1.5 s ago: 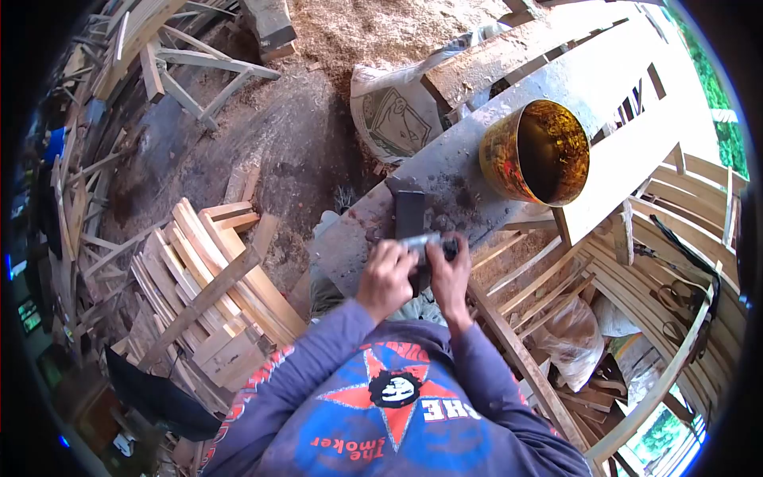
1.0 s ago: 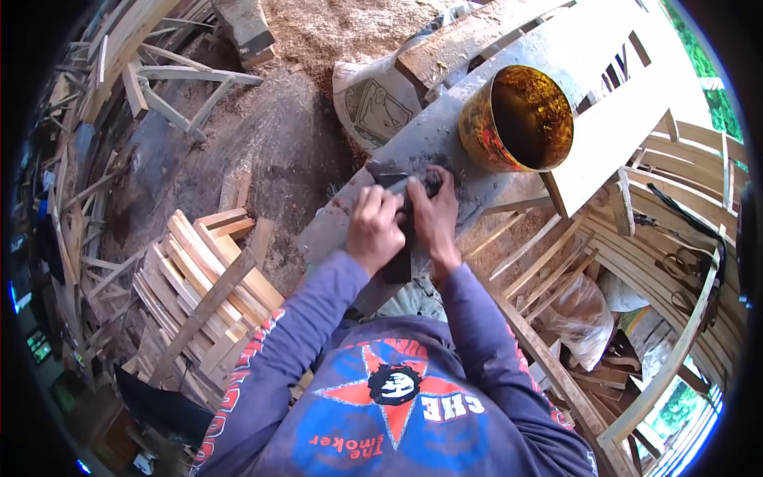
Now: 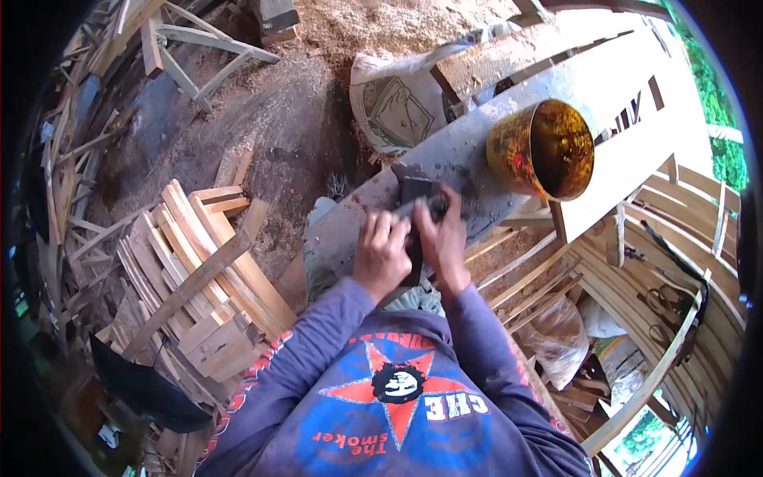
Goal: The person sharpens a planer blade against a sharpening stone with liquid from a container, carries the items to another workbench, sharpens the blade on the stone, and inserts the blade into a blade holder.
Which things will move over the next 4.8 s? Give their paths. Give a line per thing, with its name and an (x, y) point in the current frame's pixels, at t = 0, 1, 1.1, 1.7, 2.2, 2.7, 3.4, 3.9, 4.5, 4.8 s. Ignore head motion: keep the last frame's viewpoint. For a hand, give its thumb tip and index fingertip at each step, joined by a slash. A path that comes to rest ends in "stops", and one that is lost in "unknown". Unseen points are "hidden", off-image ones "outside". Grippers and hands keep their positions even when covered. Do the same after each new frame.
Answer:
black sharpening holder with planer blades: (417, 211) (419, 217) (416, 234) (418, 232) (435, 192) (436, 226) (454, 224) (479, 312) (510, 321) (492, 324)
left hand: (400, 241)/(406, 226) (404, 250)/(409, 236) (406, 262)/(408, 248) (409, 263)/(411, 247) (424, 219)/(429, 205) (418, 250)/(426, 235) (422, 247)/(399, 204) (468, 326)/(463, 240) (500, 331)/(508, 263) (486, 320)/(486, 262)
right hand: (420, 205)/(444, 187) (422, 207)/(444, 194) (419, 219)/(443, 204) (422, 219)/(446, 205) (441, 184)/(459, 180) (444, 213)/(459, 210) (475, 208)/(467, 203) (452, 286)/(411, 300) (493, 309)/(485, 337) (477, 311)/(465, 346)

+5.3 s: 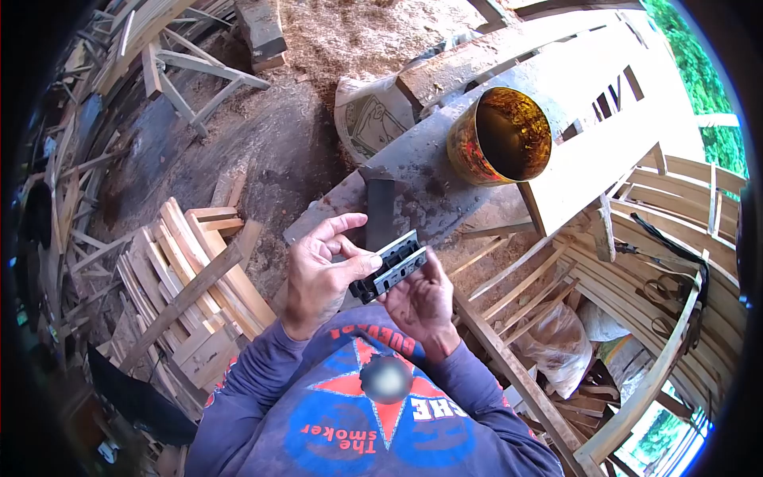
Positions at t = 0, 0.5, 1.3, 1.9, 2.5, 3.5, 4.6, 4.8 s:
black sharpening holder with planer blades: (389, 267) (404, 279) (398, 306) (407, 296) (413, 291) (401, 279) (396, 304) (400, 303)
left hand: (377, 260)/(362, 220) (383, 280)/(379, 255) (366, 239)/(361, 216) (383, 266)/(388, 254) (387, 261)/(390, 251) (382, 253)/(388, 240) (376, 270)/(386, 257) (382, 273)/(387, 256)
right hand: (430, 249)/(389, 248) (420, 272)/(404, 255) (408, 293)/(383, 283) (423, 276)/(389, 280) (429, 265)/(387, 282) (423, 258)/(397, 261) (420, 302)/(388, 276) (424, 294)/(390, 277)

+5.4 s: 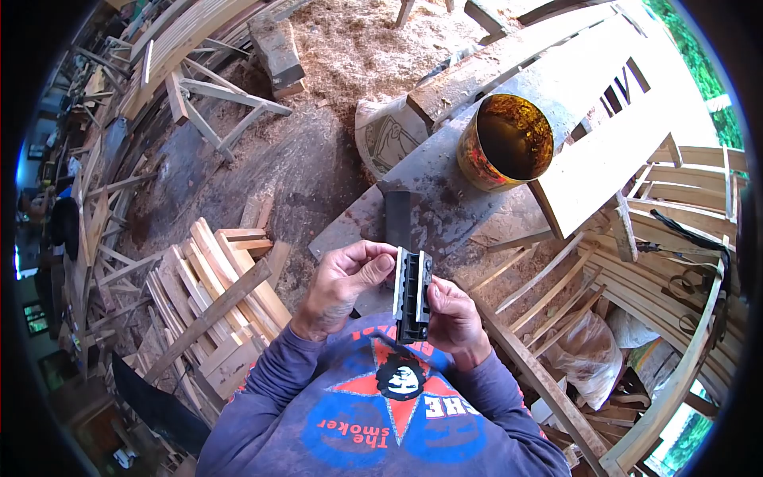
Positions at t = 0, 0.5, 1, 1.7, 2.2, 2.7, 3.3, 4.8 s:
black sharpening holder with planer blades: (412, 296) (415, 297) (414, 299) (407, 297) (419, 270) (419, 269) (416, 269) (510, 178)
left hand: (386, 262)/(396, 253) (393, 285)/(402, 257) (396, 288)/(401, 256) (400, 289)/(401, 246) (406, 301)/(410, 271) (409, 298)/(409, 278) (405, 296)/(412, 270) (398, 296)/(390, 260)
right hand: (434, 288)/(403, 274) (439, 288)/(408, 278) (435, 290)/(402, 279) (426, 292)/(398, 268) (430, 285)/(421, 264) (432, 287)/(417, 266) (422, 286)/(421, 263) (507, 193)/(508, 180)

